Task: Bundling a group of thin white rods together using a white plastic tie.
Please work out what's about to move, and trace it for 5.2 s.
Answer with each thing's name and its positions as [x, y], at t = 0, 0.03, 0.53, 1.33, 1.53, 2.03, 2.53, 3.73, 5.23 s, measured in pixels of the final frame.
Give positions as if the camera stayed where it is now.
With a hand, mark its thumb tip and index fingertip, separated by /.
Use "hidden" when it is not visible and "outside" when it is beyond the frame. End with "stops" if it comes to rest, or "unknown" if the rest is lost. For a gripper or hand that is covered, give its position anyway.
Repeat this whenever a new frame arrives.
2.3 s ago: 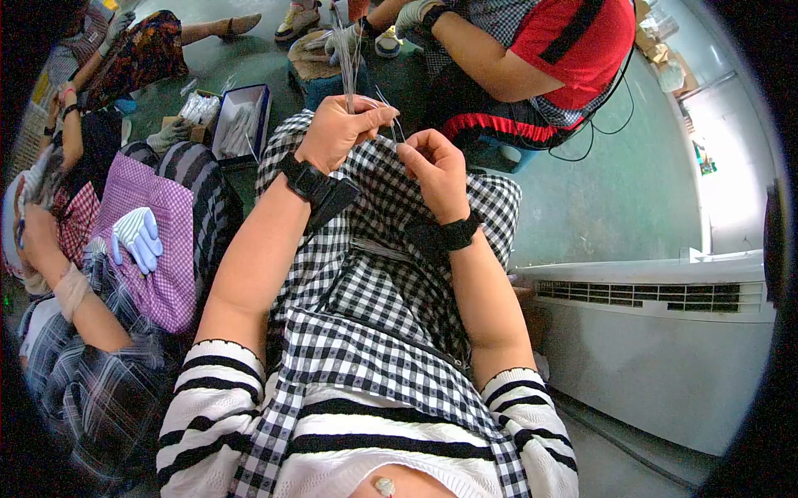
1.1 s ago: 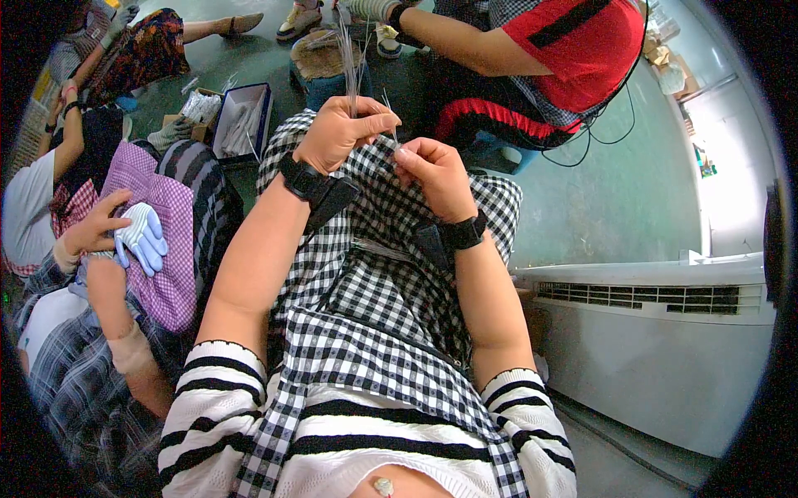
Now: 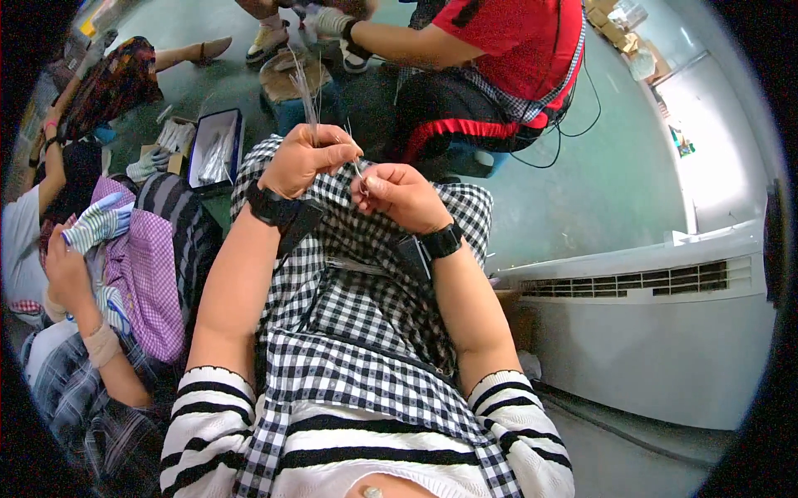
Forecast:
bunch of thin white rods: [309, 107] [310, 106] [309, 104] [297, 100] stops
left hand: [352, 148]/[355, 153] [353, 150]/[355, 154] [351, 148]/[352, 150] [341, 129]/[345, 135] [345, 128]/[347, 133] [342, 129]/[345, 132] [341, 127]/[343, 131] stops
right hand: [373, 177]/[358, 187] [372, 179]/[358, 188] [360, 179]/[362, 189] [367, 174]/[362, 182] [373, 172]/[367, 179] [365, 174]/[368, 181] [367, 173]/[370, 178] [364, 177]/[374, 179] [363, 183]/[372, 190]

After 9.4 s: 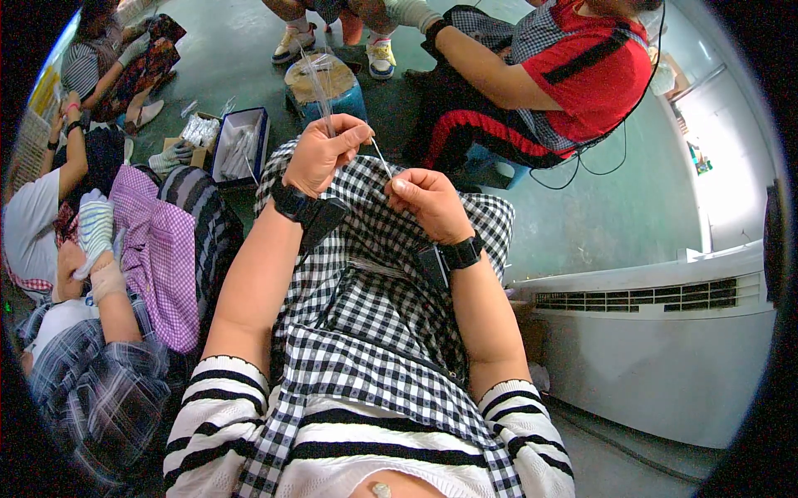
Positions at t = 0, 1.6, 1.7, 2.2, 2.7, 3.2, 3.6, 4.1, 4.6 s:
bunch of thin white rods: [324, 100] [321, 99] [321, 100] [318, 97] [317, 97] [312, 102] [330, 104] [352, 108] [402, 138]
thin white tie strand: [380, 157] [380, 156] [380, 156] [377, 152] [376, 153] [389, 149] [373, 264] [369, 264] hidden
left hand: [364, 128]/[365, 133] [364, 130]/[366, 133] [364, 130]/[367, 132] [359, 125]/[362, 129] [359, 124]/[362, 127] [353, 122]/[354, 125] [354, 102]/[353, 122] [373, 123]/[383, 127] [396, 163]/[393, 182]
right hand: [397, 182]/[390, 189] [392, 185]/[396, 189] [391, 186]/[395, 191] [394, 178]/[393, 187] [393, 181]/[396, 189] [399, 184]/[408, 185] [411, 280]/[417, 271] [406, 232]/[413, 224] [410, 160]/[409, 152]

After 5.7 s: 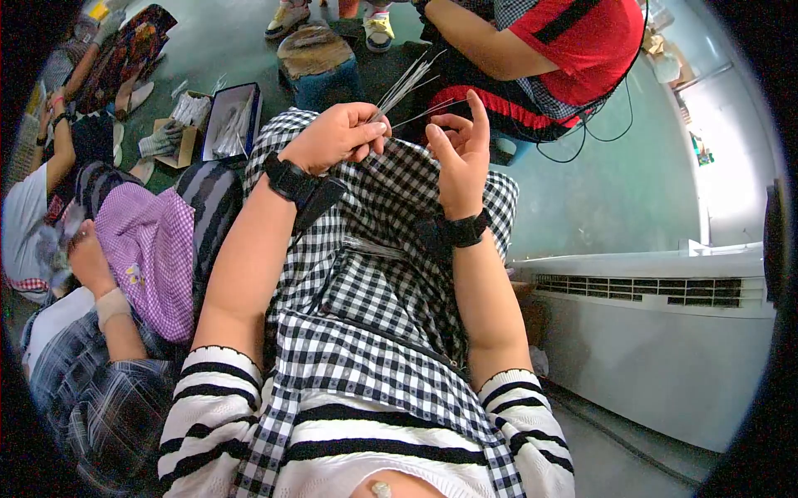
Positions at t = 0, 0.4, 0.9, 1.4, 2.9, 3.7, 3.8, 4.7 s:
bunch of thin white rods: [390, 97] [391, 98] [393, 99] [399, 109] [377, 83] [383, 89] [383, 89] [376, 84]
thin white tie strand: [421, 115] [421, 114] [420, 117] [417, 133] [435, 107] [414, 127] stops
right hand: [431, 129]/[470, 96] [421, 135]/[455, 96] [425, 134]/[446, 101] [425, 133]/[420, 127] [466, 125]/[472, 130] [429, 134]/[433, 130] stops

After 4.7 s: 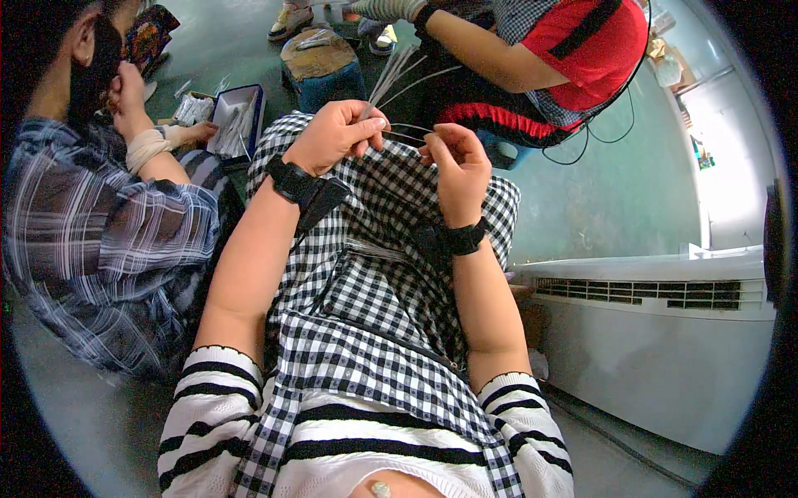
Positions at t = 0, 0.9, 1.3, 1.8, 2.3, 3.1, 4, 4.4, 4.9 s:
bunch of thin white rods: [380, 87] [362, 74] [357, 73] [360, 76] [360, 75] [360, 77] [361, 76] [361, 77] [352, 73]
thin white tie strand: [414, 131] [401, 126] [397, 127] [395, 132] [389, 130] [384, 136] stops
left hand: [382, 121]/[385, 126] [378, 108]/[381, 111] [375, 108]/[378, 110] [376, 112]/[379, 113] [375, 111]/[377, 113] [376, 112]/[376, 115] [377, 114]/[377, 117] [376, 115]/[377, 116] [371, 108]/[373, 109]
right hand: [433, 137]/[434, 133] [419, 144]/[424, 140] [413, 146]/[414, 142] [412, 155]/[401, 157] [399, 158]/[396, 163] [390, 162]/[389, 171] [396, 159]/[384, 168] [392, 162]/[400, 166] [401, 154]/[391, 166]

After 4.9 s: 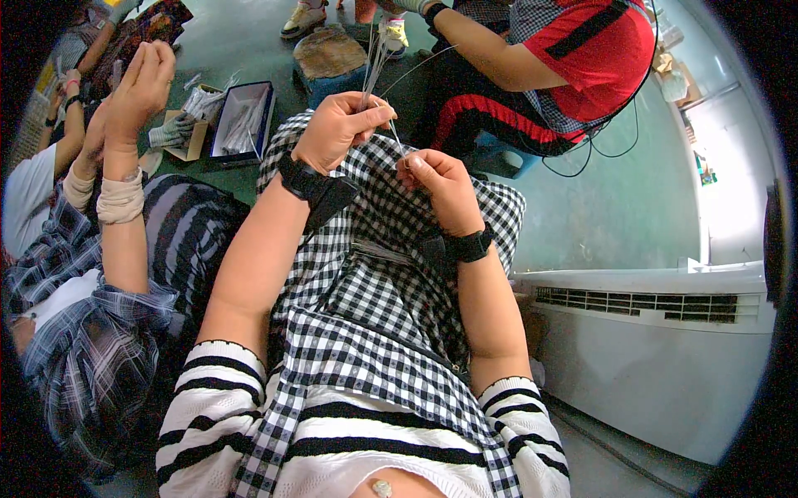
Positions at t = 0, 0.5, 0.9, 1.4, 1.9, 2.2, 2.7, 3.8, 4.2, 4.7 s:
right hand: [413, 158]/[403, 170] [414, 163]/[403, 172] [413, 164]/[405, 173] [405, 167]/[409, 173] [404, 165]/[407, 170] [407, 163]/[405, 174] [404, 166]/[414, 168] [402, 170]/[410, 177] [400, 173]/[409, 179] [397, 175]/[409, 178]

